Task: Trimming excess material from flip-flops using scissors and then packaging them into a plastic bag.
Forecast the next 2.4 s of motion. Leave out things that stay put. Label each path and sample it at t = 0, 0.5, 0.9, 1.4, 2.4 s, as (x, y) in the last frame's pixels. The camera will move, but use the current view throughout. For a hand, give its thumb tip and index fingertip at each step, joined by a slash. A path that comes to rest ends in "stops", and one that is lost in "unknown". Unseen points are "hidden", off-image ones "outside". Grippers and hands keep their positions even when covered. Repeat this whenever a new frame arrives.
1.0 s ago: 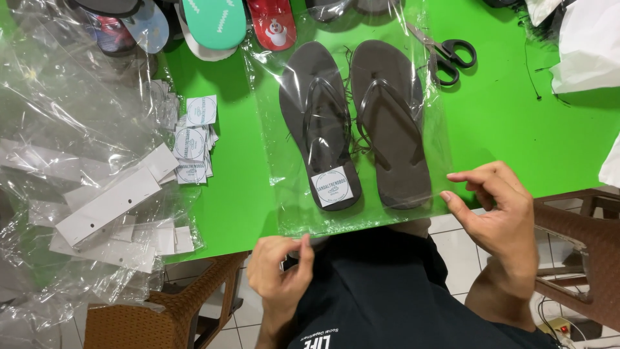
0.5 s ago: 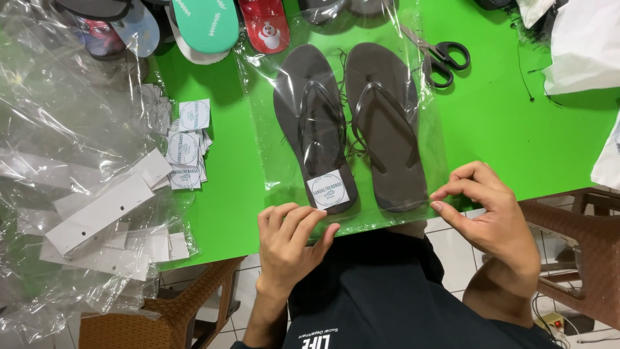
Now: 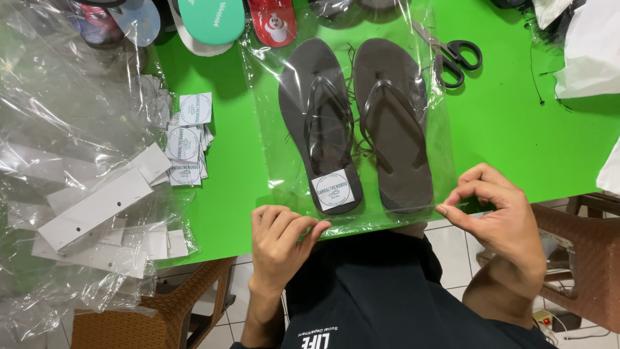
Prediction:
left hand: (332, 224)/(312, 227) (332, 221)/(314, 223) (334, 221)/(315, 222) (331, 221)/(312, 220) (313, 218)/(301, 210)
right hand: (439, 210)/(448, 206) (441, 213)/(455, 215) (443, 216)/(465, 220) (472, 219)/(484, 213) (436, 197)/(446, 187)

